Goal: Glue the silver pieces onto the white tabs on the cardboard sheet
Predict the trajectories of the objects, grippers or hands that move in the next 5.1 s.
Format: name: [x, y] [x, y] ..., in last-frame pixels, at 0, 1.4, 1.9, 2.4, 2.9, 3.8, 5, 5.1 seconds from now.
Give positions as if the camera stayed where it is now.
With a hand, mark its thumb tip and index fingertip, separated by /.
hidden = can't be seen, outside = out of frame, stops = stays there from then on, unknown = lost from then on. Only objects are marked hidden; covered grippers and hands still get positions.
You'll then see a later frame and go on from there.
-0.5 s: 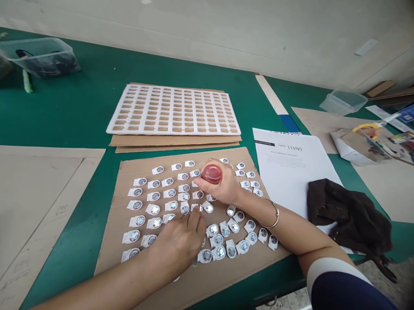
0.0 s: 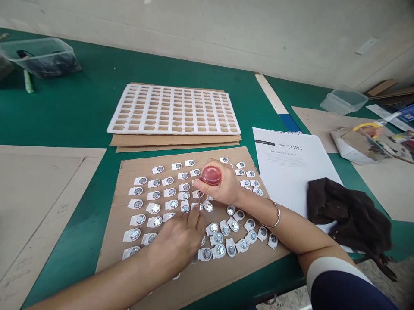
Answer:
red glue squeeze bottle: [210, 176] [221, 190] [222, 189] [223, 187] [221, 188] [225, 185] stops
left hand: [175, 229]/[187, 227] [175, 201]/[178, 205] stops
right hand: [182, 187]/[189, 180] [196, 203]/[199, 190] [197, 201]/[200, 189] [198, 198]/[201, 188] [195, 200]/[199, 188] [198, 194]/[202, 187] stops

